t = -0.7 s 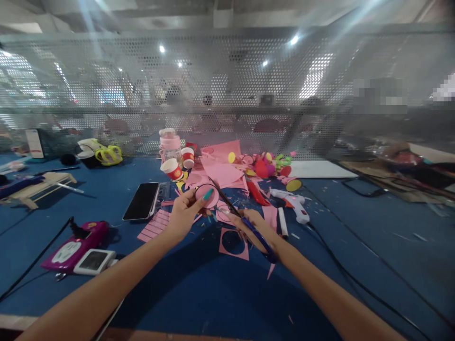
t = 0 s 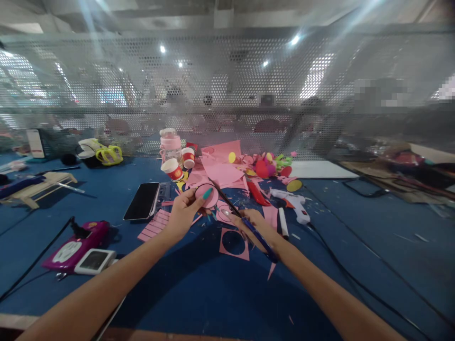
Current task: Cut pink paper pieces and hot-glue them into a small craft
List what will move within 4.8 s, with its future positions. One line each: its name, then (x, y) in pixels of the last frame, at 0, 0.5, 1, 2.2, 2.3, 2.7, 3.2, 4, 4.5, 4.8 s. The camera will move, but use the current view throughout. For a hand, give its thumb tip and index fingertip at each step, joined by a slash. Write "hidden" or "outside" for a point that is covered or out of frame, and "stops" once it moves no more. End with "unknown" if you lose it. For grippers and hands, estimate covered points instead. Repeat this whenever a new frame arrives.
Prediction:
left hand: (210, 195)/(210, 193) (208, 194)/(209, 193) (210, 196)/(210, 198) (201, 189)/(203, 195) (209, 195)/(208, 198) (208, 194)/(208, 198) (212, 197)/(210, 202) stops

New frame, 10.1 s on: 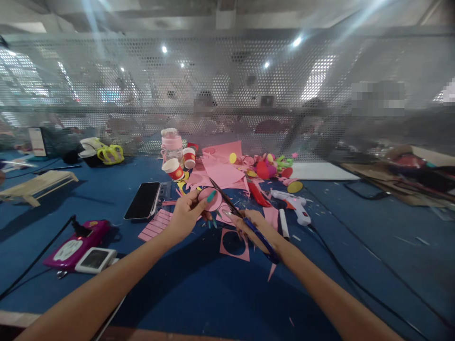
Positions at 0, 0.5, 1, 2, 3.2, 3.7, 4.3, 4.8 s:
blue-handled scissors: (244, 220) (244, 220) (244, 220) (246, 220) (249, 215) (245, 204) (250, 200) (249, 202)
pink paper circle: (210, 199) (210, 200) (210, 199) (208, 199) (207, 194) (202, 191) (201, 202) (199, 198)
left hand: (212, 198)/(211, 201) (212, 199)/(210, 202) (212, 198)/(211, 200) (210, 198)/(210, 198) (214, 200)/(208, 191) (205, 193)/(204, 184) (205, 216)/(200, 196) (205, 206)/(200, 191)
right hand: (227, 217)/(239, 229) (226, 218)/(241, 229) (226, 219)/(242, 229) (227, 219)/(244, 231) (230, 211)/(240, 226) (244, 211)/(246, 218) (249, 208)/(253, 213) (248, 206)/(255, 210)

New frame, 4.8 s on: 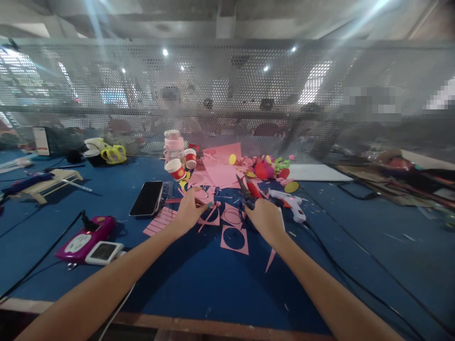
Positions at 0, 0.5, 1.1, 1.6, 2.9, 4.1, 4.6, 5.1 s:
blue-handled scissors: (248, 200) (248, 203) (255, 207) stops
pink paper circle: (201, 196) (210, 196) (223, 197) (232, 199) (233, 211) stops
pink paper offcut with round hole: (210, 215) (209, 207) (208, 198) stops
curved pink paper strip: hidden hidden hidden hidden hidden (234, 209) (224, 218) (207, 200)
right hand: (247, 204)/(254, 208) (249, 206)/(259, 200) (239, 202)/(249, 199) (235, 198)/(236, 210) (236, 204)/(241, 216) (233, 201)/(230, 208) (225, 220)/(227, 223) (247, 199)/(252, 209)

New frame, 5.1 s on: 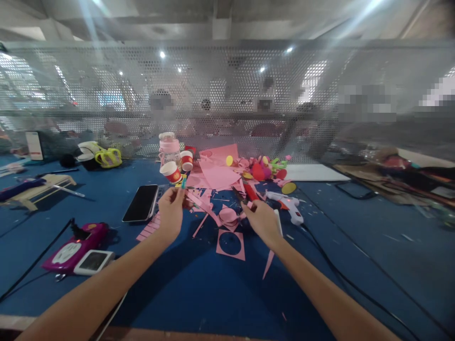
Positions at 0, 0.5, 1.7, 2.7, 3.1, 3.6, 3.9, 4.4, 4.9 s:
white hot glue gun: (289, 204) (289, 204) (293, 191) (265, 186) (257, 186) (253, 189) stops
curved pink paper strip: (200, 205) (201, 202) (222, 236) stops
straight pink paper strip: (200, 224) (200, 224) (208, 214) (204, 199) (209, 193) (211, 200) stops
left hand: (186, 187)/(185, 193) (184, 185)/(182, 193) (204, 221)/(202, 206) (200, 212)/(201, 215) (209, 205)/(205, 204) (217, 208)/(212, 209) stops
right hand: (243, 202)/(248, 212) (256, 197)/(261, 199) (281, 194)/(303, 195) (257, 192)/(266, 195) (247, 195)/(261, 194) (245, 198)/(256, 197) stops

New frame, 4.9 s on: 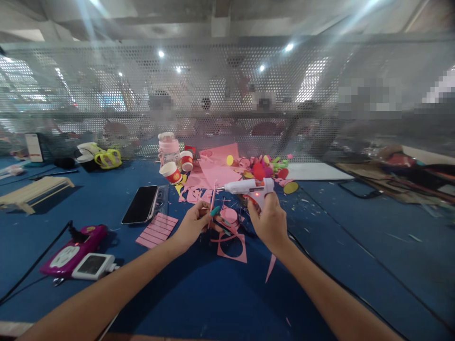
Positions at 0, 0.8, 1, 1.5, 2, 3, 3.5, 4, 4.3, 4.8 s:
white hot glue gun: (253, 189) (251, 190) (253, 190) (255, 189) (287, 197) (291, 208) stops
straight pink paper strip: (213, 201) (212, 201) (212, 201) (211, 201) (209, 200) (244, 201) (236, 202) (231, 209) (233, 207) (232, 205)
left hand: (218, 210)/(213, 211) (217, 209)/(212, 210) (218, 209)/(213, 211) (216, 209)/(211, 210) (213, 207)/(209, 209) (217, 226)/(205, 223) (214, 224)/(204, 224) (209, 221)/(209, 223) (207, 220)/(217, 213) (212, 216)/(216, 203)
right hand: (250, 199)/(256, 197) (250, 200)/(256, 198) (250, 199)/(257, 197) (249, 197)/(259, 196) (282, 204)/(300, 199) (237, 200)/(231, 202) (231, 203)/(226, 209) (227, 206)/(224, 213) stops

